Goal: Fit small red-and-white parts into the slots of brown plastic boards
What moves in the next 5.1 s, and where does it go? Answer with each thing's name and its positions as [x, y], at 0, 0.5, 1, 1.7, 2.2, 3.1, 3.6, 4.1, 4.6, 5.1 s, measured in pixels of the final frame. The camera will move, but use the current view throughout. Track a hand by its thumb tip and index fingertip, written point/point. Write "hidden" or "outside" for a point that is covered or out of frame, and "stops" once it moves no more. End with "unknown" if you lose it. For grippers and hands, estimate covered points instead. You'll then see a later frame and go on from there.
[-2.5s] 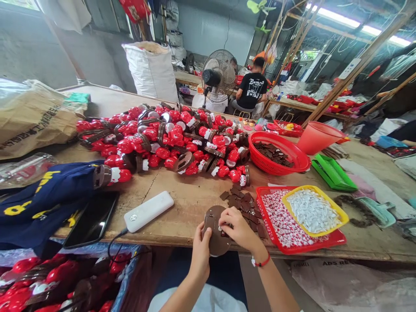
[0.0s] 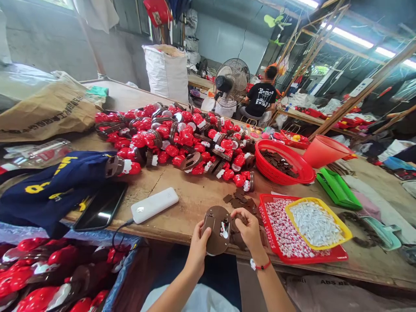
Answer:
red toy figure with brown base: [216, 231] [218, 231] [218, 232] [220, 234] [219, 233] outside hidden hidden hidden hidden
red toy figure with brown base: [193, 163] [193, 163] [193, 163] [193, 163] [193, 163] [193, 163] [193, 163] [195, 161] [201, 194] [213, 203]
small brown cover plate: [235, 219] [229, 221] [226, 230] [230, 231] hidden hidden hidden hidden hidden hidden
left hand: [211, 225]/[209, 220] [212, 226]/[210, 221] [212, 227]/[209, 221] [213, 229]/[211, 222] [212, 230]/[209, 223] outside unknown
right hand: [237, 219]/[233, 218] [232, 223]/[231, 215] [228, 227]/[230, 227] [232, 230]/[233, 226] [227, 224]/[230, 219] [208, 260]/[208, 256] [216, 242]/[214, 242] unknown

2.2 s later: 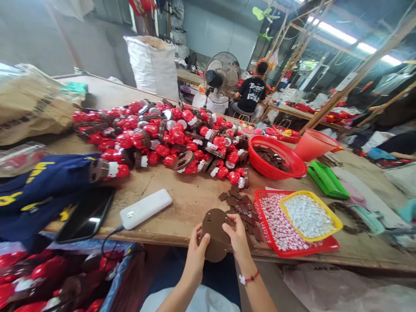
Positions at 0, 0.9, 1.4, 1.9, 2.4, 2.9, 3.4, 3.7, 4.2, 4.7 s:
red toy figure with brown base: [216, 235] outside hidden hidden hidden hidden hidden hidden hidden hidden
red toy figure with brown base: [187, 163] [187, 163] [187, 163] [188, 160] [196, 195] [209, 204] [207, 198] [206, 199] [210, 212] [206, 216]
handful of small red-and-white parts: hidden hidden hidden hidden hidden hidden [276, 200] [246, 200] [224, 201] [225, 196]
left hand: [208, 233]/[205, 225] outside unknown
right hand: [223, 224]/[226, 219] [205, 264]/[205, 259] [213, 244]/[211, 244] unknown

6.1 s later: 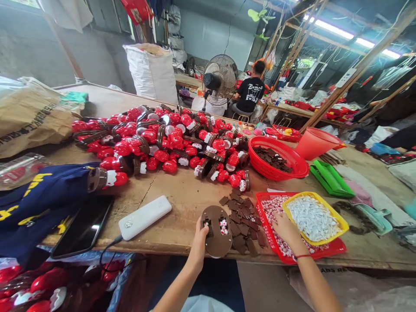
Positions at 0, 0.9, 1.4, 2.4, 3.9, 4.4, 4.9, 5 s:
red toy figure with brown base: [216, 231] [223, 244] [223, 242] [219, 239] [216, 234] [213, 231] [211, 228] [215, 234]
handful of small red-and-white parts: [224, 227] [224, 231] [229, 235] [226, 233] [223, 231] [222, 232] [220, 232] hidden
small white part: hidden hidden hidden hidden hidden [285, 201] [217, 220] [215, 224]
left hand: [207, 223]/[207, 213] [213, 235]/[213, 222] [214, 234]/[212, 221] [209, 231]/[209, 220] [210, 227]/[208, 218] unknown
right hand: [274, 218]/[272, 215] [226, 230]/[222, 232] [233, 241]/[228, 244] [266, 213]/[263, 215] [286, 201]/[283, 205] [284, 200]/[282, 203] [224, 221]/[211, 215] [224, 226]/[211, 220]

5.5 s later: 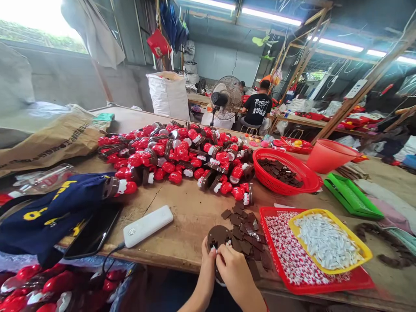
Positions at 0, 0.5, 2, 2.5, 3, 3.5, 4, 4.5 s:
red toy figure with brown base: [219, 247] [220, 249] [213, 253] [215, 256] [214, 258] [215, 254] stops
small brown cover plate: hidden hidden [206, 234] [205, 240] [206, 245] hidden hidden hidden
left hand: [213, 246]/[210, 236] [215, 250]/[210, 241] [204, 239]/[207, 232] [206, 245]/[209, 234] [209, 250]/[210, 234] [208, 247]/[210, 233] stops
right hand: [222, 250]/[219, 259] [219, 259]/[216, 269] [211, 234]/[206, 237] [210, 239]/[205, 242] [215, 233]/[211, 227] [237, 217]/[236, 216] [237, 222]/[239, 224] [231, 225]/[231, 222]

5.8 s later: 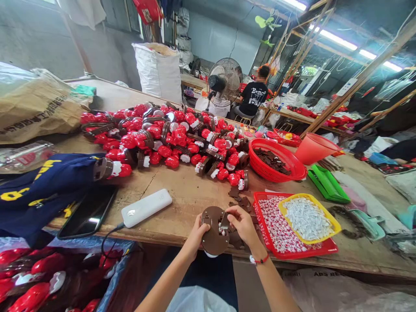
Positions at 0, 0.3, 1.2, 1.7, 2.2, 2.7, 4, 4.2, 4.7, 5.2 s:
red toy figure with brown base: [214, 231] [214, 231] [216, 232] [198, 275] hidden hidden hidden hidden hidden hidden
red toy figure with brown base: [239, 180] [239, 180] [239, 180] [239, 180] [239, 180] [239, 180] [205, 218] [208, 216] [213, 213] [217, 209]
small brown cover plate: [226, 220] [224, 227] [225, 229] hidden hidden hidden hidden hidden hidden hidden
left hand: [209, 224]/[210, 213] [208, 225]/[210, 214] [211, 226]/[212, 215] [189, 272]/[194, 242] unknown
right hand: [227, 215]/[226, 213] [225, 221]/[221, 219] [226, 225]/[224, 213] [216, 252]/[211, 244] [195, 269]/[193, 268] [227, 234]/[223, 235] unknown

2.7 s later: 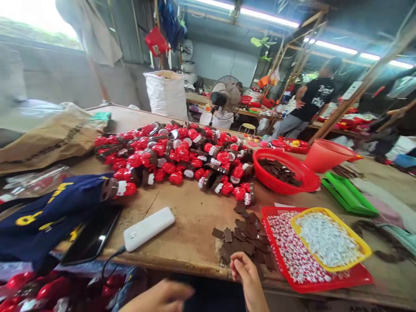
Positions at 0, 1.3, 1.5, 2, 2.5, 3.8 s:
red toy figure with brown base: [243, 194] [210, 240] [213, 238] [218, 233] [224, 229] [227, 224]
left hand: [187, 267]/[190, 258] [225, 257]/[227, 226] unknown

